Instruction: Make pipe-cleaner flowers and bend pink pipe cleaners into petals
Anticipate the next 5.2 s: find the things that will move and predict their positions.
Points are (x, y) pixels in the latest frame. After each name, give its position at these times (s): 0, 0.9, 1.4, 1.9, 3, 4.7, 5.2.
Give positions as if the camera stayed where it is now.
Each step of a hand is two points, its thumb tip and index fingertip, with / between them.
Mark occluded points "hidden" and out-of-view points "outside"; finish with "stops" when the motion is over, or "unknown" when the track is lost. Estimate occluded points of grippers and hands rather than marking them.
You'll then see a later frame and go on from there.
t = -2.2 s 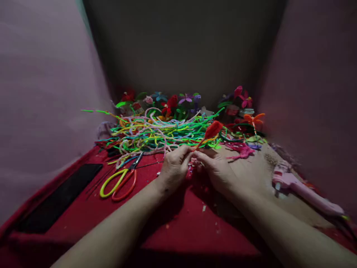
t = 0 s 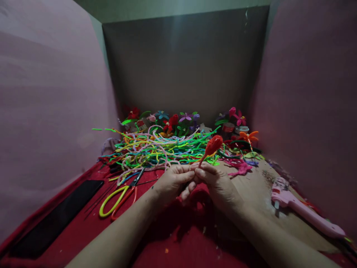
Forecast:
scissors with yellow and red handles: (125, 194) (128, 193) (123, 196) (135, 201) (191, 172) (149, 173) (130, 184)
left hand: (198, 172)/(200, 179) (135, 181)/(135, 176) (112, 209)/(119, 200) (125, 210)/(134, 195) (179, 178)/(185, 163) (138, 182)/(144, 167) (120, 193)/(127, 179)

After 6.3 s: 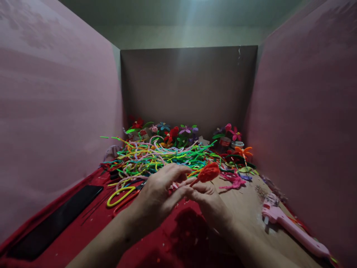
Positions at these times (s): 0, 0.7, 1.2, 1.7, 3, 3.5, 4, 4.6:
red pipe-cleaner flower on a stem: (203, 176) (205, 179) (207, 165) (213, 166) (221, 156) (220, 153) (234, 146) (211, 156)
left hand: (188, 186)/(192, 175) (214, 187)/(216, 179) (206, 164)/(200, 149) (196, 183)/(198, 181) unknown
right hand: (187, 194)/(183, 193) (186, 194)/(183, 189) (193, 185)/(189, 183) (199, 177)/(197, 175) (208, 189)/(204, 185) (210, 176)/(202, 172) (223, 165)/(217, 162) (202, 175)/(198, 173)

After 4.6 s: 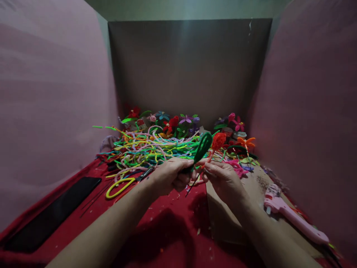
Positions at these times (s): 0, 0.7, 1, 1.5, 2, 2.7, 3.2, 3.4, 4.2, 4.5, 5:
red pipe-cleaner flower on a stem: (215, 147) (208, 145) (211, 144) (208, 150) (204, 152) (218, 152) (214, 155) (213, 155) (210, 150) (212, 151) (209, 154)
dark green pipe-cleaner leaves: (202, 148) (203, 155) (206, 155) (201, 153) (198, 155) (208, 159) (188, 151) (195, 156) (204, 163) (201, 159) (194, 154)
left hand: (193, 160)/(193, 178) (200, 167)/(197, 174) (200, 173)/(205, 165) (202, 173)/(204, 157) (198, 175)/(202, 156) (201, 175)/(199, 167) (192, 164)/(189, 168) (197, 171)/(194, 178) (196, 180)/(194, 183) (195, 176)/(195, 180) (198, 174)/(200, 178)
right hand: (206, 167)/(201, 165) (198, 170)/(194, 169) (202, 169)/(199, 168) (201, 169)/(196, 170) (199, 172)/(194, 171) (202, 169)/(199, 168) (201, 169)/(198, 169) stops

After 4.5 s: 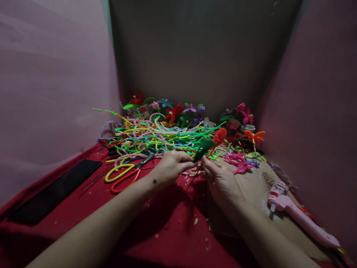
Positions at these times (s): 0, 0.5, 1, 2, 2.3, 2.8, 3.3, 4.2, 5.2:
dark green pipe-cleaner leaves: (203, 149) (196, 144) (204, 145) (201, 143) (205, 147) (212, 149) (216, 149) (211, 140) (208, 138)
left hand: (196, 166)/(195, 171) (199, 165)/(200, 169) (198, 169)/(198, 169) (194, 168)/(196, 170) (198, 163)/(194, 170) (201, 162)/(197, 171) (199, 162)/(196, 169) (200, 163)/(202, 174) (200, 161)/(198, 172)
right hand: (203, 160)/(201, 160) (201, 162)/(199, 162) (202, 161)/(197, 166) (200, 164)/(192, 170) (200, 162)/(195, 160) (202, 161)/(198, 157) (199, 161)/(196, 157) (200, 161)/(197, 161) (199, 162)/(200, 169)

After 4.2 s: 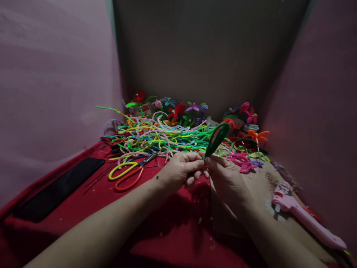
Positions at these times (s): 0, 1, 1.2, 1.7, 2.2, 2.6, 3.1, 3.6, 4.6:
red pipe-cleaner flower on a stem: (224, 133) (222, 135) (228, 139) (227, 142) (227, 138) (223, 133) (226, 133) (224, 135) (218, 143)
dark green pipe-cleaner leaves: (217, 138) (213, 137) (217, 139) (216, 146) (228, 147) (225, 141) (228, 140) (216, 136) (209, 142)
left hand: (206, 161)/(207, 173) (206, 160)/(204, 170) (205, 163)/(208, 171) (203, 162)/(203, 172) (206, 167)/(207, 174) (205, 161)/(202, 168) (206, 163)/(206, 170) (206, 162)/(204, 170) (201, 162)/(198, 169)
right hand: (206, 159)/(202, 160) (205, 161)/(206, 168) (205, 163)/(205, 161) (203, 162)/(199, 159) (206, 161)/(203, 159) (205, 161)/(202, 164) (208, 160)/(208, 162) (206, 160)/(206, 159) (202, 162)/(203, 164)

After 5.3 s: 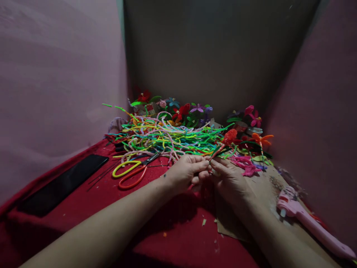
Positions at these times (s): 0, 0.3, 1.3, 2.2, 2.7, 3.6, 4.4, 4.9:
red pipe-cleaner flower on a stem: (226, 141) (231, 140) (230, 135) (218, 142) (211, 145) (210, 144) (223, 139) (219, 141)
dark green pipe-cleaner leaves: (218, 150) (229, 149) (234, 142) (212, 154) (204, 164) (202, 157) (217, 149) (216, 153)
left hand: (211, 164)/(210, 171) (210, 162)/(208, 170) (208, 166)/(210, 171) (209, 159)/(206, 147) (208, 161)/(219, 160) (207, 156)/(215, 157) (209, 155)/(212, 143) (214, 154)/(214, 154)

